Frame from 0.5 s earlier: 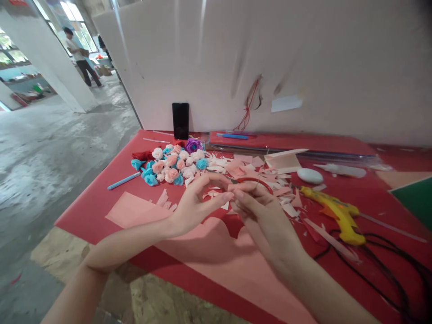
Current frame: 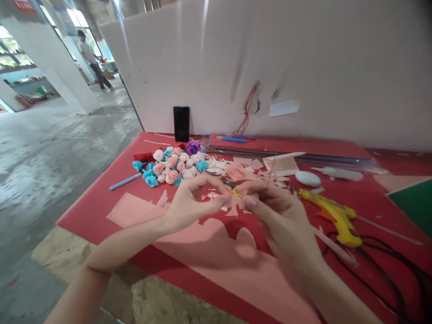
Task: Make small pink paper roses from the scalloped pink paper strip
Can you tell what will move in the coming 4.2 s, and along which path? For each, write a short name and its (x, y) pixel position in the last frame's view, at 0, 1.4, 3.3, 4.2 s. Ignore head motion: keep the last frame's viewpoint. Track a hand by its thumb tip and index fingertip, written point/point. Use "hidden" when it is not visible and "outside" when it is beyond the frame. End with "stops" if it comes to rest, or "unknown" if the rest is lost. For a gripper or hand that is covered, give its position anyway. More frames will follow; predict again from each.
thin white stick: (269, 180) (267, 169) (255, 158) (262, 164)
small pink paper petal: (243, 188) (236, 193) (232, 195) (227, 189)
left hand: (230, 197)/(225, 198) (211, 171)/(198, 188) (227, 182)/(223, 201) (225, 188)/(208, 198)
right hand: (236, 196)/(239, 191) (235, 192)/(241, 196) (231, 191)/(230, 202) (250, 181)/(267, 206)

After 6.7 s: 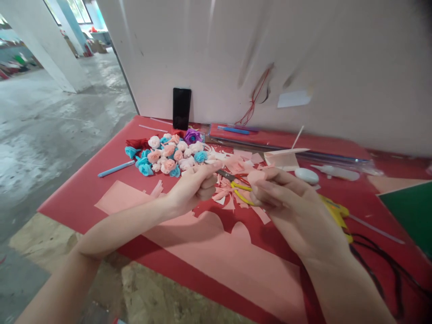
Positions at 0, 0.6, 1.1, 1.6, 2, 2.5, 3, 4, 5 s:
thin white stick: (296, 141) (284, 150) (280, 151) (279, 155) (257, 171) (235, 187) (244, 184) (266, 174) (299, 157)
small pink paper petal: (255, 177) (251, 180) (247, 182) (243, 188) (231, 179) (229, 183) (230, 186) (266, 172) (303, 155)
left hand: (219, 160)/(198, 177) (206, 145)/(202, 178) (214, 162)/(212, 186) (244, 199)/(243, 195) (228, 176)/(228, 180) (225, 179)/(232, 184) (228, 180)/(233, 187) (215, 171)/(196, 188) (244, 249)/(271, 205)
right hand: (254, 182)/(266, 184) (250, 183)/(261, 185) (246, 187)/(255, 189) (241, 191)/(247, 192) (255, 186)/(234, 187) (243, 198)/(222, 185) (238, 203)/(218, 189) (269, 185)/(261, 179) (299, 174)/(300, 164)

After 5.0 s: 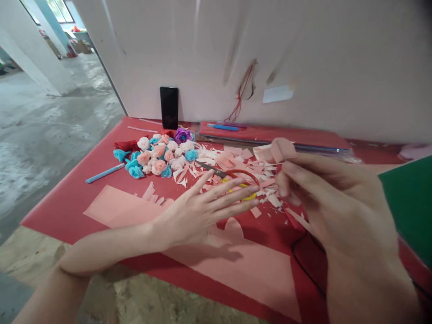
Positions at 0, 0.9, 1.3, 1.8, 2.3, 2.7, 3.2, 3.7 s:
thin white stick: (279, 151) (226, 202) hidden hidden hidden hidden hidden hidden
small pink paper petal: (283, 149) (226, 203) (226, 198) (226, 193) (227, 203) (224, 207) (224, 200) (224, 196)
left hand: (235, 246)/(258, 200) (231, 205)/(234, 205) (229, 198)/(228, 201) (226, 192)/(221, 197) (225, 200)/(228, 202) (216, 202)/(218, 214) (220, 192)/(220, 204) (222, 193)/(215, 187)
right hand: (281, 168)/(280, 158) (232, 207)/(225, 213) (228, 202)/(223, 205) (227, 198)/(225, 202) (222, 206)/(231, 210) (221, 213)/(232, 218) (220, 203)/(230, 216) (225, 198)/(224, 209)

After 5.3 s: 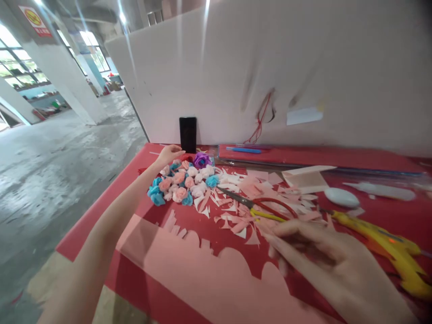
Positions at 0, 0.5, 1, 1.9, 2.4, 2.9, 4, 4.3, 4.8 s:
small pink paper petal: (265, 230) (268, 225) (271, 219) (251, 262) (251, 272) (253, 272) (252, 266) hidden hidden
left hand: (185, 150)/(183, 149) (184, 147)/(182, 147) (190, 149)/(191, 152) (258, 268)/(250, 268) (250, 269)/(244, 278) (254, 271)/(243, 278) (254, 269)/(240, 275) (255, 272)/(242, 276) (255, 272)/(242, 276)

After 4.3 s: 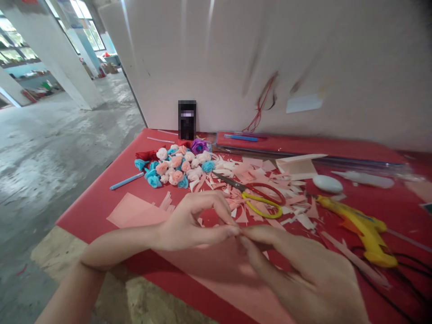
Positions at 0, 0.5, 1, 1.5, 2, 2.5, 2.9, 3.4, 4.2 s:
left hand: (240, 233)/(228, 235) (240, 233)/(229, 235) (240, 230)/(227, 233) (240, 229)/(226, 231) (243, 230)/(244, 231) (243, 230)/(242, 234) (241, 232)/(234, 233) (242, 230)/(230, 230) (239, 225)/(228, 226)
right hand: (246, 235)/(237, 242) (243, 234)/(236, 247) (243, 231)/(234, 242) (247, 236)/(238, 254) (249, 232)/(238, 239) (235, 230)/(236, 247) (249, 237)/(233, 243) (242, 231)/(236, 253) (248, 230)/(230, 243)

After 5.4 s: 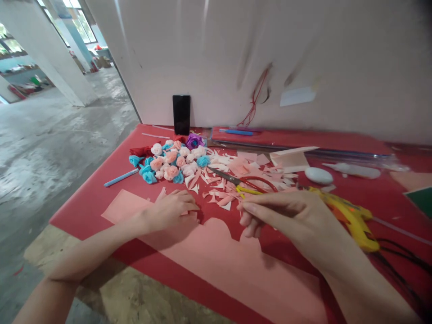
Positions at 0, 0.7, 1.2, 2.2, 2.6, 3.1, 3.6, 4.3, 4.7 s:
small pink paper petal: (240, 207) (255, 199) (274, 207) (261, 202) hidden hidden hidden hidden hidden
small pink paper petal: hidden (204, 199) (260, 187) (259, 194) (258, 195) (259, 185) (266, 194) (263, 192) (259, 196)
left hand: (196, 215)/(200, 219) (204, 198)/(206, 197) (260, 183)/(238, 187) (258, 193)/(266, 200) (264, 191)/(275, 199) (250, 183)/(266, 171) (260, 196)/(274, 185) (268, 197)/(270, 177) (258, 193)/(266, 192)
right hand: (240, 203)/(243, 222) (258, 196)/(256, 206) (275, 208)/(266, 211) (269, 208)/(260, 216) (260, 204)/(250, 216) (266, 204)/(256, 204) (261, 202)/(248, 209) (255, 201)/(243, 209) (249, 206)/(244, 214)

